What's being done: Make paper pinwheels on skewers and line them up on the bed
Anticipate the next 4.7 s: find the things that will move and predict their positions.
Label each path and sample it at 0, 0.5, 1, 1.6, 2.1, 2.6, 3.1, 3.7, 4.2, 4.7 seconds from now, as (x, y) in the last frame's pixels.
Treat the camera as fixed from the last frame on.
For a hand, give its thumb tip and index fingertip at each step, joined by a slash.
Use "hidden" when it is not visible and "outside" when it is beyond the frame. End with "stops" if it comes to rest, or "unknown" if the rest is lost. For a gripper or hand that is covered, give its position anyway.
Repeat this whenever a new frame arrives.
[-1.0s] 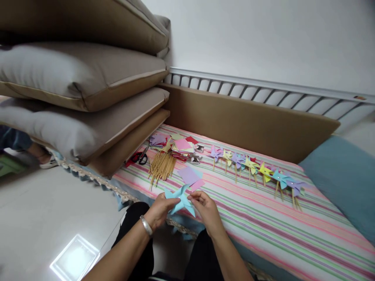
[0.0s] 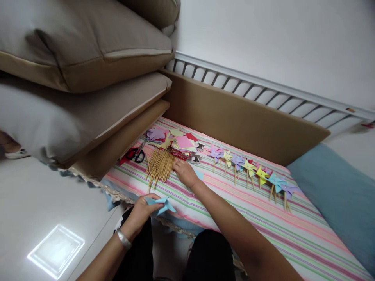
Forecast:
light blue paper pinwheel: (163, 205) (199, 241) (210, 254) (204, 243) (205, 244) (205, 244) (205, 244) (205, 242) (205, 241) (186, 222)
wooden skewer: hidden (203, 219) (208, 239) (203, 230) (204, 232) (204, 231) (204, 231) hidden hidden (198, 223)
left hand: (164, 204)/(163, 203) (198, 241)/(204, 246) (210, 255)/(219, 260) (205, 246)/(209, 248) (207, 247)/(211, 251) (206, 246)/(210, 251) (207, 248)/(211, 252) (210, 249)/(213, 254) (210, 247)/(209, 250) (196, 222)/(184, 217)
right hand: (175, 169)/(172, 171) (206, 216)/(204, 209) (220, 250)/(215, 242) (213, 244)/(210, 236) (216, 245)/(213, 238) (215, 246)/(212, 239) (215, 247)/(214, 241) (215, 247)/(214, 245) (215, 244)/(212, 243) (208, 237)/(205, 229)

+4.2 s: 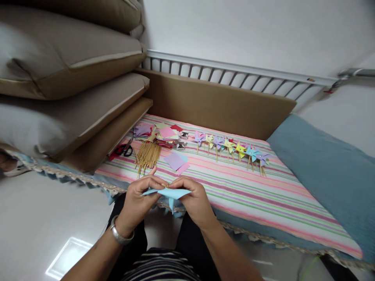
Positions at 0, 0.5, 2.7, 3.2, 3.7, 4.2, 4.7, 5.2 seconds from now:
light blue paper pinwheel: (170, 194) (161, 186) (251, 152) stops
wooden skewer: hidden (173, 187) (249, 163) stops
left hand: (166, 191)/(165, 192) (161, 181)/(155, 181) unknown
right hand: (171, 190)/(169, 189) (177, 194)/(174, 189) (238, 165)/(240, 165) (239, 165)/(240, 165) (237, 169)/(236, 170) (225, 175)/(222, 176) (194, 167)/(191, 163) (179, 166)/(175, 162)

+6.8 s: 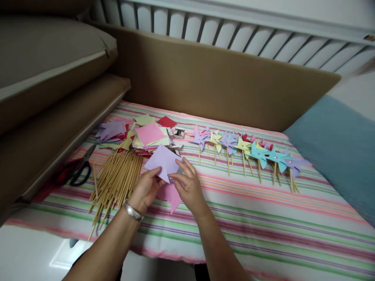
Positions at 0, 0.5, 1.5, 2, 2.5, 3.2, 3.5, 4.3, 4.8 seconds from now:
lavender pinwheel paper: (163, 163) (166, 165) (172, 170) (172, 169) (174, 178) (176, 176) (167, 171) (166, 169) (169, 170)
left hand: (163, 168)/(162, 164) (163, 166)/(162, 163) (173, 173)/(172, 170) (176, 174)/(172, 164) (175, 179)/(170, 168) (176, 176)/(175, 174) (166, 171)/(163, 169) (166, 173)/(164, 170) (169, 176)/(169, 175)
right hand: (175, 178)/(168, 177) (169, 181)/(165, 182) (176, 174)/(177, 175) (177, 173)/(178, 173) (177, 177)/(180, 163) (176, 175)/(179, 166) (180, 172)/(180, 163) (170, 179)/(167, 179) (171, 178)/(170, 179)

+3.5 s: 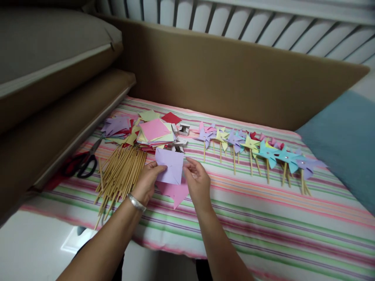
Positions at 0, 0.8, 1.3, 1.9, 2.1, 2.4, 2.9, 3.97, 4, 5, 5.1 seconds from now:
lavender pinwheel paper: (170, 166) (169, 164) (172, 166) (174, 166) (175, 171) (180, 181) (184, 180) (162, 162) (161, 162) (171, 168) (171, 168)
left hand: (169, 166)/(166, 165) (169, 168)/(167, 166) (173, 172)/(172, 171) (176, 174)/(174, 173) (175, 175)/(173, 174) (177, 185)/(176, 184) (181, 180)/(179, 176) (161, 161)/(160, 159) (161, 161)/(160, 158) (175, 172)/(174, 168) (175, 172)/(175, 168)
right hand: (184, 168)/(184, 159) (173, 174)/(171, 175) (175, 174)/(174, 174) (176, 174)/(176, 175) (179, 172)/(181, 164) (180, 180)/(179, 161) (184, 179)/(182, 163) (179, 175)/(172, 166) (178, 176)/(170, 167) (178, 172)/(177, 174) (178, 171)/(177, 174)

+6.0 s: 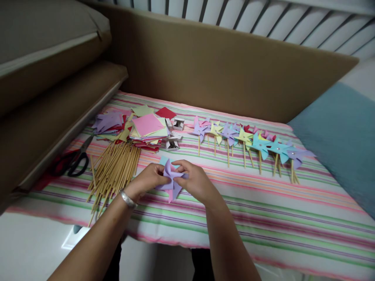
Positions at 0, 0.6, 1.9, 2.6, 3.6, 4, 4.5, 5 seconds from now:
lavender pinwheel paper: (172, 176) (176, 169) (154, 161) (155, 160) (155, 161) (163, 164) stops
left hand: (172, 181)/(173, 180) (175, 168)/(174, 163) (155, 158)/(155, 154) (154, 158)/(155, 155) (158, 161)/(157, 158) (164, 166)/(165, 163) (166, 169)/(167, 166) (169, 168)/(168, 164)
right hand: (178, 178)/(172, 164) (178, 168)/(180, 158) (169, 171)/(163, 169) (170, 170)/(164, 169) (166, 170)/(162, 169) (168, 168)/(166, 169) (170, 169)/(168, 170) (171, 169)/(169, 170)

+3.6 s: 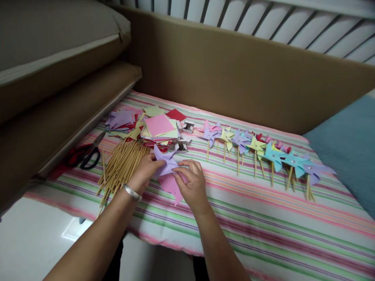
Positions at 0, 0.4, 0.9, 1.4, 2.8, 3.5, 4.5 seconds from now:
lavender pinwheel paper: (166, 162) (173, 165) (173, 167) (175, 166) (147, 148) (141, 149) (146, 150)
left hand: (168, 162)/(167, 159) (174, 168)/(174, 164) (176, 170)/(176, 167) (179, 170)/(177, 166) (150, 149)/(150, 144) (142, 148)/(143, 142) (149, 150)/(150, 146)
right hand: (176, 172)/(172, 170) (178, 170)/(176, 171) (179, 172)/(177, 173) (180, 171)/(178, 172) (192, 160)/(191, 154) (173, 144)/(177, 145) (197, 173)/(196, 177)

